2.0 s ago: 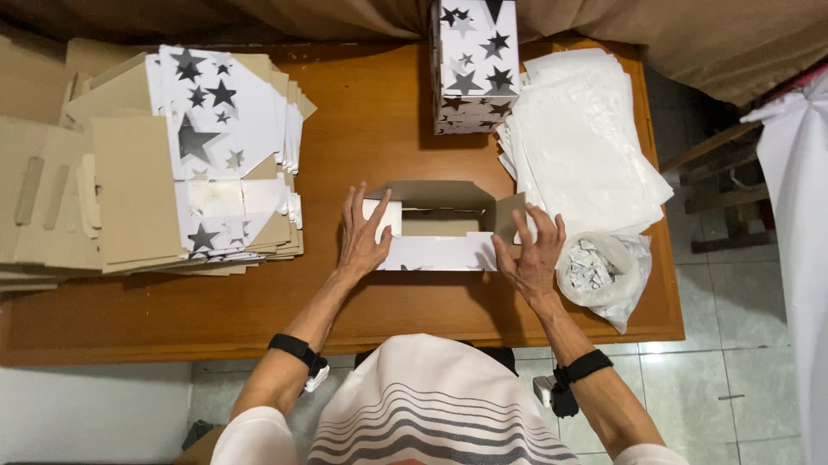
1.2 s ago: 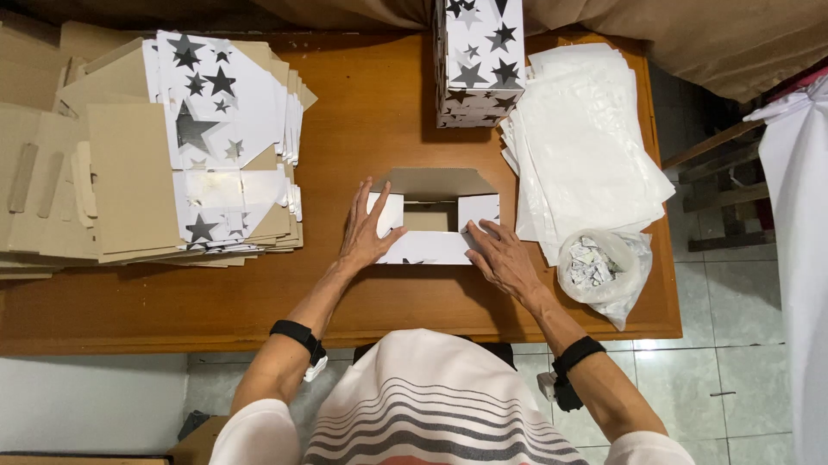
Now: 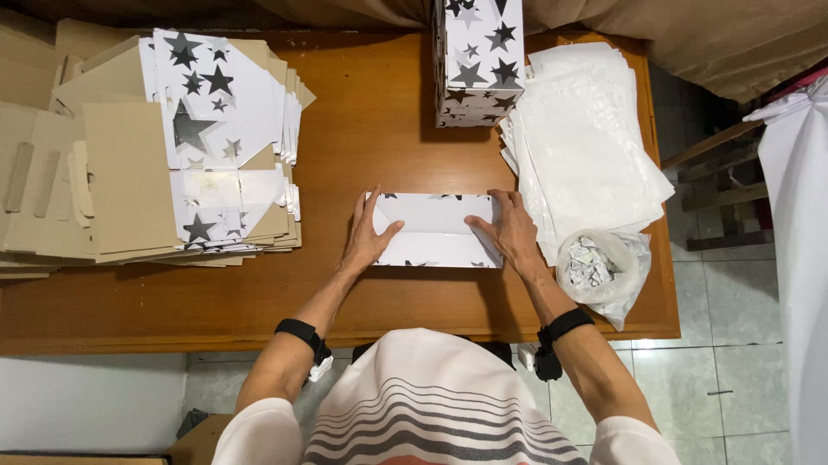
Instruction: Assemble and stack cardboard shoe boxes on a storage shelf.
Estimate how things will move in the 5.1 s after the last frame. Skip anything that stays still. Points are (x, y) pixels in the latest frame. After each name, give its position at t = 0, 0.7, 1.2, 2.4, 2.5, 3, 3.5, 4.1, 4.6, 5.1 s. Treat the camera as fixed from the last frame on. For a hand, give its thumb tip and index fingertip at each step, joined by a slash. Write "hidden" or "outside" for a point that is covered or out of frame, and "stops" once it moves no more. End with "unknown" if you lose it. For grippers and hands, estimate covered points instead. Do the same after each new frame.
white shoe box with black stars: (433, 230) (430, 223) (424, 212) (416, 212) (417, 213) (424, 222) (419, 222) (426, 228) stops
white tissue paper sheet: (590, 145) (590, 145) (590, 145) (590, 145) (598, 117) (592, 138) (459, 181) (419, 210) (426, 202) (431, 205)
left hand: (403, 224)/(377, 185) (326, 190)/(352, 209) (342, 202)/(339, 207) (350, 206)/(343, 189) (350, 208)/(343, 192) (354, 212)/(348, 193) (365, 205)/(363, 184) (388, 205)/(376, 177) (383, 213)/(387, 189) (382, 215)/(389, 194)
right hand: (464, 222)/(492, 195) (532, 188)/(500, 199) (489, 209)/(490, 200) (529, 196)/(533, 190) (547, 195)/(555, 180) (558, 196)/(557, 200) (434, 232)/(434, 226) (428, 223)/(428, 199) (416, 247)/(410, 227) (443, 223)/(437, 191)

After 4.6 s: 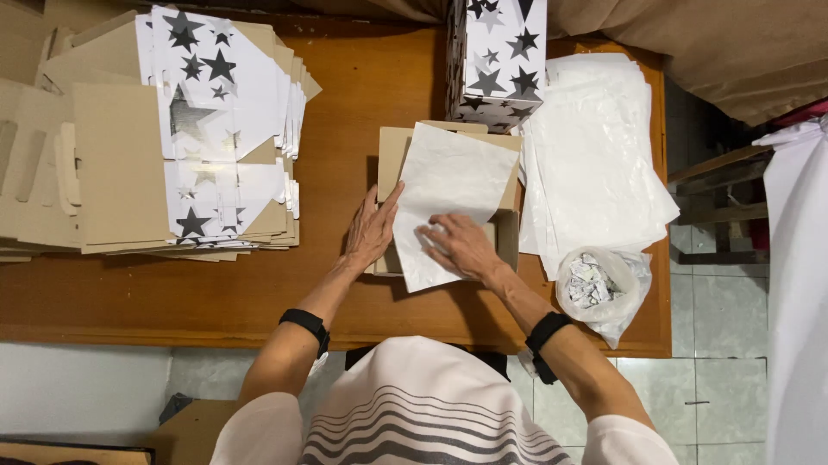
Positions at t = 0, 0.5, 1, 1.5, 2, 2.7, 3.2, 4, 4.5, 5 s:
white shoe box with black stars: (445, 230) (442, 231) (444, 230) (446, 233) (434, 220) (432, 220) (438, 231) (449, 232) stops
small white silica gel packet: hidden hidden hidden hidden hidden hidden (491, 233) (431, 238) stops
left hand: (396, 209)/(400, 184) (393, 211)/(401, 189) (403, 211)/(408, 191) (407, 222)/(404, 192) (398, 210)/(390, 183) (392, 209)/(390, 184) (398, 214)/(400, 187) (409, 215)/(396, 182) (411, 215)/(400, 194) (417, 217)/(409, 191)
right hand: (428, 245)/(422, 225) (455, 221)/(452, 189) (429, 244)/(423, 228) (434, 269)/(420, 241) (458, 227)/(458, 223) (580, 262)/(581, 257) (505, 224)/(504, 210) (500, 188)/(522, 168) (504, 199)/(524, 161) (503, 206)/(500, 195)

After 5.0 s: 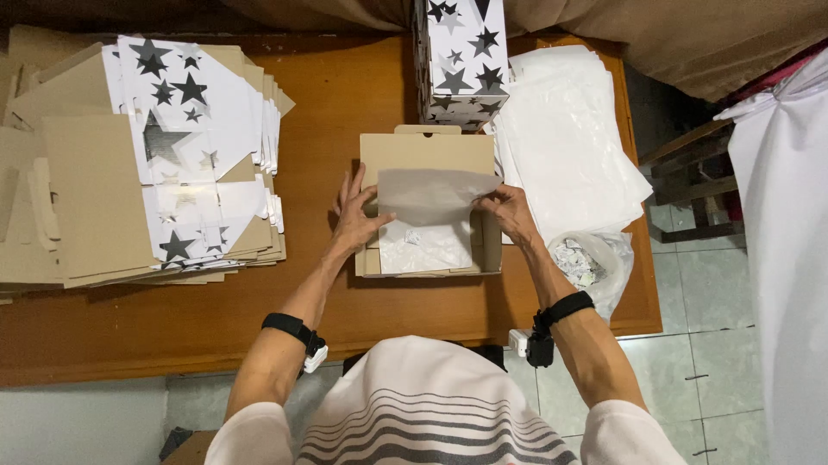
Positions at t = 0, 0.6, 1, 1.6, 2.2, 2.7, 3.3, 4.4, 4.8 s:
white tissue paper sheet: (428, 216) (425, 233) (427, 243) (422, 242) (421, 238) (422, 238) (421, 236) (427, 221) (427, 221)
left hand: (396, 220)/(386, 195) (370, 224)/(382, 219) (390, 227)/(379, 215) (380, 216)/(378, 224) (388, 241)/(387, 222) (377, 229)/(378, 226) (386, 232)/(379, 197) (372, 227)/(366, 208) (366, 260)/(360, 220)
right hand: (479, 203)/(475, 193) (478, 242)/(461, 230) (452, 229)/(452, 216) (454, 226)/(457, 222) (453, 234)/(451, 216) (457, 228)/(456, 219) (461, 220)/(461, 194) (490, 227)/(484, 212) (491, 248)/(487, 221)

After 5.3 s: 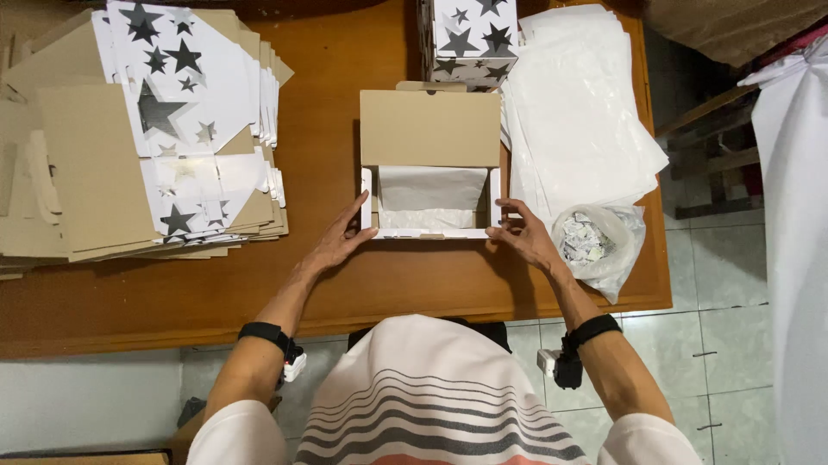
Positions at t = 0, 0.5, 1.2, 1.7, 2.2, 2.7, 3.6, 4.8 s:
white shoe box with black stars: (431, 195) (430, 202) (430, 207) (429, 207) (430, 209) (429, 205) (428, 204) (408, 209)
left hand: (375, 231)/(366, 193) (377, 239)/(368, 199) (375, 248)/(361, 187) (405, 256)/(390, 219) (413, 260)/(421, 209) (411, 244)/(419, 215) (408, 249)/(419, 215) (382, 243)/(386, 213)
right hand: (487, 232)/(497, 203) (502, 186)/(503, 153) (504, 199)/(490, 190) (449, 255)/(449, 218) (446, 255)/(448, 213) (450, 245)/(446, 218) (431, 242)/(434, 230) (461, 258)/(448, 229)

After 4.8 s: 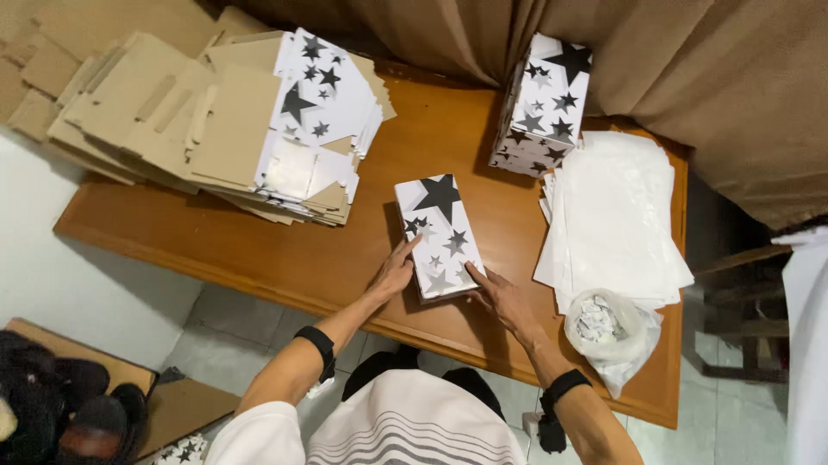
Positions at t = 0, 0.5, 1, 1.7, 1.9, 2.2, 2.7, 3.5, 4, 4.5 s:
white shoe box with black stars: (439, 238) (389, 233) outside hidden hidden hidden hidden hidden hidden hidden
left hand: (408, 262)/(421, 237) (398, 362)/(340, 303) outside unknown
right hand: (471, 297)/(467, 265) (439, 330)/(440, 303) outside unknown

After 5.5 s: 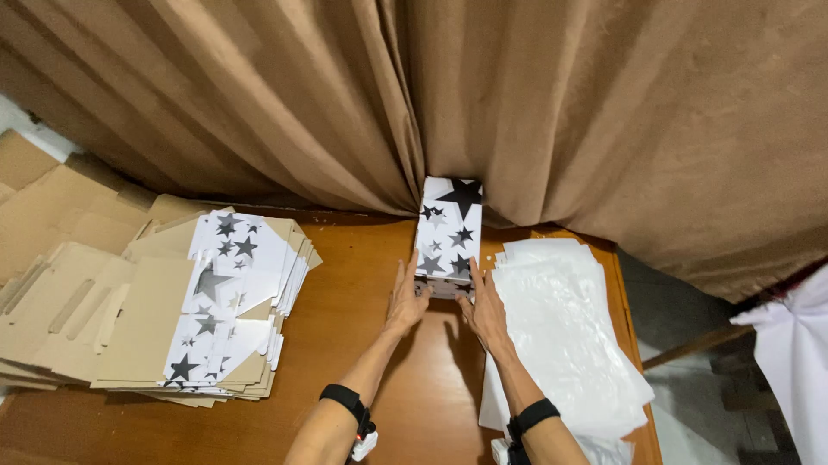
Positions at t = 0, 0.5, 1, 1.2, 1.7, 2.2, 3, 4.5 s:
white shoe box with black stars: (449, 232) (421, 227) outside outside hidden hidden hidden hidden
left hand: (429, 290)/(412, 250) (410, 303)/(398, 277) outside outside unknown
right hand: (458, 296)/(474, 256) (445, 306)/(446, 273) (215, 413)/(164, 412) outside unknown

